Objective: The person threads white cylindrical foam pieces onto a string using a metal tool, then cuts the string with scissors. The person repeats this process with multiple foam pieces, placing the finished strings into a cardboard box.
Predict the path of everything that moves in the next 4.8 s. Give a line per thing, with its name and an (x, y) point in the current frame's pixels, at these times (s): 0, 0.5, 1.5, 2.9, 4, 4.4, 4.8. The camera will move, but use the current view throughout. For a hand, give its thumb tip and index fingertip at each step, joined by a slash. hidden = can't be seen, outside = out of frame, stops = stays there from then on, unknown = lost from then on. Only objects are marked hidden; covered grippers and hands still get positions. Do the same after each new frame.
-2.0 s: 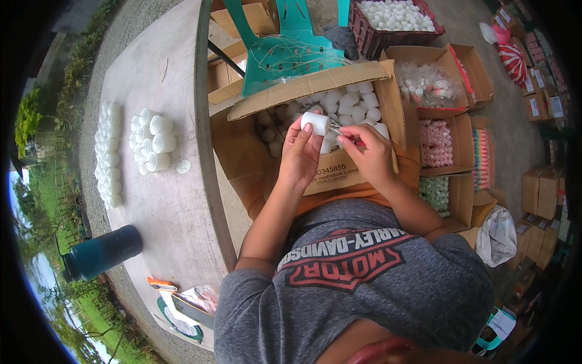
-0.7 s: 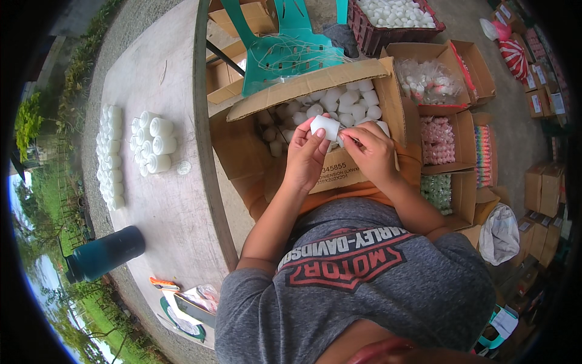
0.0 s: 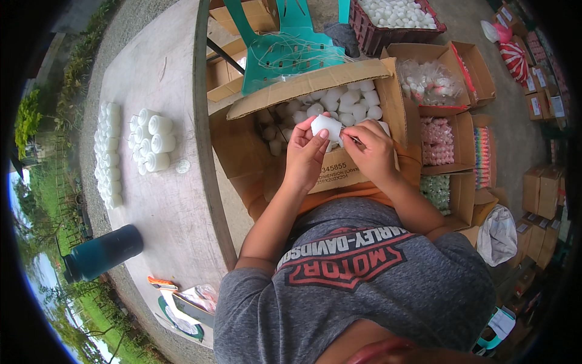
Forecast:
white cylindrical foam piece: (326, 128) (233, 114) (239, 121) (233, 120) (228, 124) (184, 133) (275, 119)
white string with threaded foam pieces: hidden (278, 162) (351, 158) (357, 156) (337, 165) (325, 169) (310, 138)
long thin metal needle: hidden (290, 144) (301, 132) (305, 131) (297, 138) (294, 127) (292, 116)
left hand: (322, 131)/(314, 118) (218, 119)/(227, 109) (223, 121)/(234, 115) (222, 121)/(217, 107) (216, 124)/(208, 115) (174, 137)/(175, 128) (256, 117)/(275, 109)
right hand: (345, 137)/(347, 132) (286, 159)/(290, 157) (369, 158)/(370, 159) (375, 158)/(376, 162) (356, 166)/(357, 167) (341, 172)/(342, 167) (332, 146)/(329, 138)

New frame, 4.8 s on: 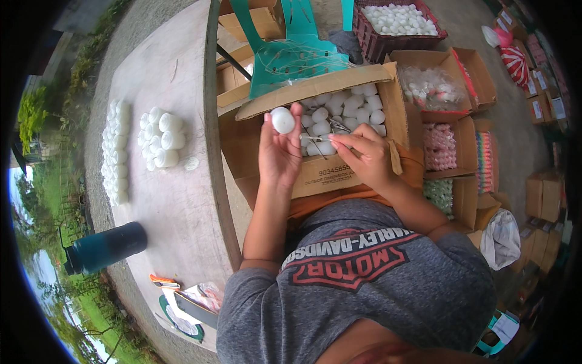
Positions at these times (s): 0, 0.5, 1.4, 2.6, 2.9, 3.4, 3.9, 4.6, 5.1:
white cylindrical foam piece: (283, 120) (308, 126) (320, 131) (321, 132) (322, 135) (319, 132) (321, 133) (321, 134) (327, 134)
white string with threaded foam pieces: (316, 138) (326, 135) (341, 138) (339, 140) (337, 137) (334, 136) (336, 136) (337, 134) hidden
left hand: (264, 117)/(283, 111) (293, 119)/(305, 119) (312, 125)/(315, 122) (313, 126)/(315, 125) (315, 128)/(319, 125) (312, 126)/(312, 125) (315, 128)/(313, 126) (320, 129)/(315, 125) (338, 139)/(324, 123)
right hand: (337, 146)/(334, 138) (342, 142)/(344, 138) (339, 140)/(342, 133) (339, 142)/(341, 139) (339, 142)/(341, 139) (339, 140)/(341, 134) (339, 141)/(342, 136) (338, 140)/(341, 138) (339, 139)/(340, 128)

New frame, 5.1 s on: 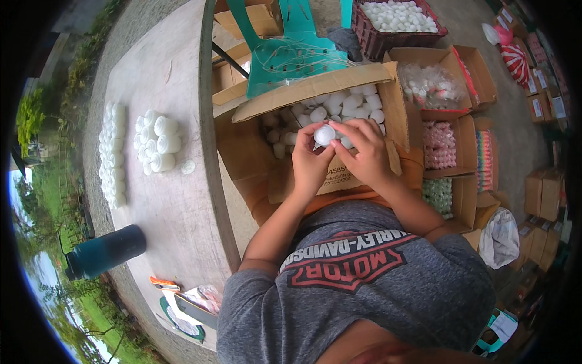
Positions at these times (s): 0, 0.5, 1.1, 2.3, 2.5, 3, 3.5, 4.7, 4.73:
white cylindrical foam piece: (325, 136) (340, 147) (355, 156) (338, 157) (339, 159) hidden hidden hidden hidden
white string with threaded foam pieces: hidden hidden (383, 132) (349, 128) (351, 124) (354, 122) (353, 121) (342, 134) (342, 134)
left hand: (336, 141)/(322, 124) (347, 155)/(342, 137) (352, 155)/(353, 151) (338, 142)/(341, 144) (339, 146)/(341, 148) (338, 144)/(337, 139) stops
right hand: (338, 140)/(338, 129) (350, 139)/(353, 136) (420, 125)/(426, 120) (347, 146)/(348, 140) (347, 148)/(350, 145) (348, 147)/(352, 145) (349, 143)/(352, 140) (346, 139)/(349, 136) (346, 138)/(349, 135)

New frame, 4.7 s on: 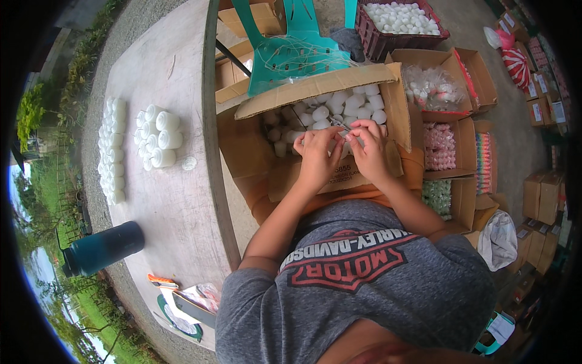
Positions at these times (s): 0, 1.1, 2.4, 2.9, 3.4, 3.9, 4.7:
white cylindrical foam piece: hidden hidden (307, 130) (323, 133) (326, 133) (327, 130) (312, 120)
white string with threaded foam pieces: (345, 133) (373, 138) (342, 137) (335, 137) (338, 137) (342, 129) hidden
left hand: (342, 144)/(341, 136) (351, 143)/(350, 140) (294, 131)/(309, 121) (307, 133)/(322, 122) (315, 136)/(324, 120) (324, 134)/(321, 118) (309, 122)/(305, 115)
right hand: (348, 138)/(351, 135) (396, 120)/(393, 138) (353, 140)/(355, 133) (344, 141)/(348, 134) (345, 141)/(349, 135) (346, 135)/(348, 122) (336, 122)/(332, 107)

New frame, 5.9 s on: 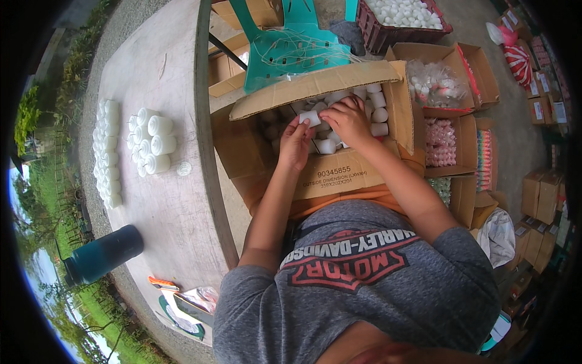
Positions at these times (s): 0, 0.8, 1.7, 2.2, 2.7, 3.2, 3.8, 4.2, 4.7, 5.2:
white cylindrical foam piece: (309, 119) (312, 118) (322, 122) (336, 140) (329, 131) (344, 142) stops
white string with threaded foam pieces: hidden hidden hidden (362, 113) (334, 122) (340, 118) (348, 122) (342, 129) (333, 124) (338, 131)
left hand: (306, 121)/(303, 115) (312, 121)/(303, 114) (329, 128)/(321, 107) (350, 138)/(349, 131) (326, 121)/(331, 114) (341, 133)/(343, 132) (340, 132)/(340, 130) (335, 133)/(338, 129) (334, 133)/(336, 130) (336, 130)/(343, 132)
right hand: (326, 118)/(324, 115) (330, 117)/(330, 114) (329, 119)/(328, 113) (380, 103)/(375, 99) (345, 129)/(345, 128) (350, 128)/(347, 119) (346, 137)/(349, 132) stops

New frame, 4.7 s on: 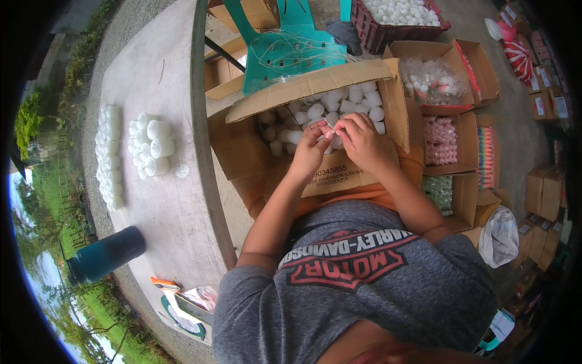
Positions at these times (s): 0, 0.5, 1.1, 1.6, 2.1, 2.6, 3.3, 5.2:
white cylindrical foam piece: hidden hidden hidden hidden hidden hidden (335, 153) (472, 234)
white cylindrical foam piece: (336, 142) (337, 143) hidden hidden hidden hidden (345, 164) (529, 266)
white string with threaded foam pieces: (328, 125) (334, 131) (338, 131) (344, 135) (351, 137) (363, 135) (365, 168) (405, 200)
left hand: (330, 133)/(332, 130) (332, 130)/(340, 132) (335, 131)/(336, 131) (342, 137)/(339, 133) (347, 140)/(346, 135) (353, 145)/(355, 138) (317, 130)/(323, 126) (287, 123)/(297, 118)
right hand: (339, 134)/(341, 127) (341, 136)/(344, 129) (343, 138)/(344, 132) (347, 137)/(350, 138) (353, 125)/(355, 137) (364, 119)/(372, 128) (383, 164)/(391, 185) unknown

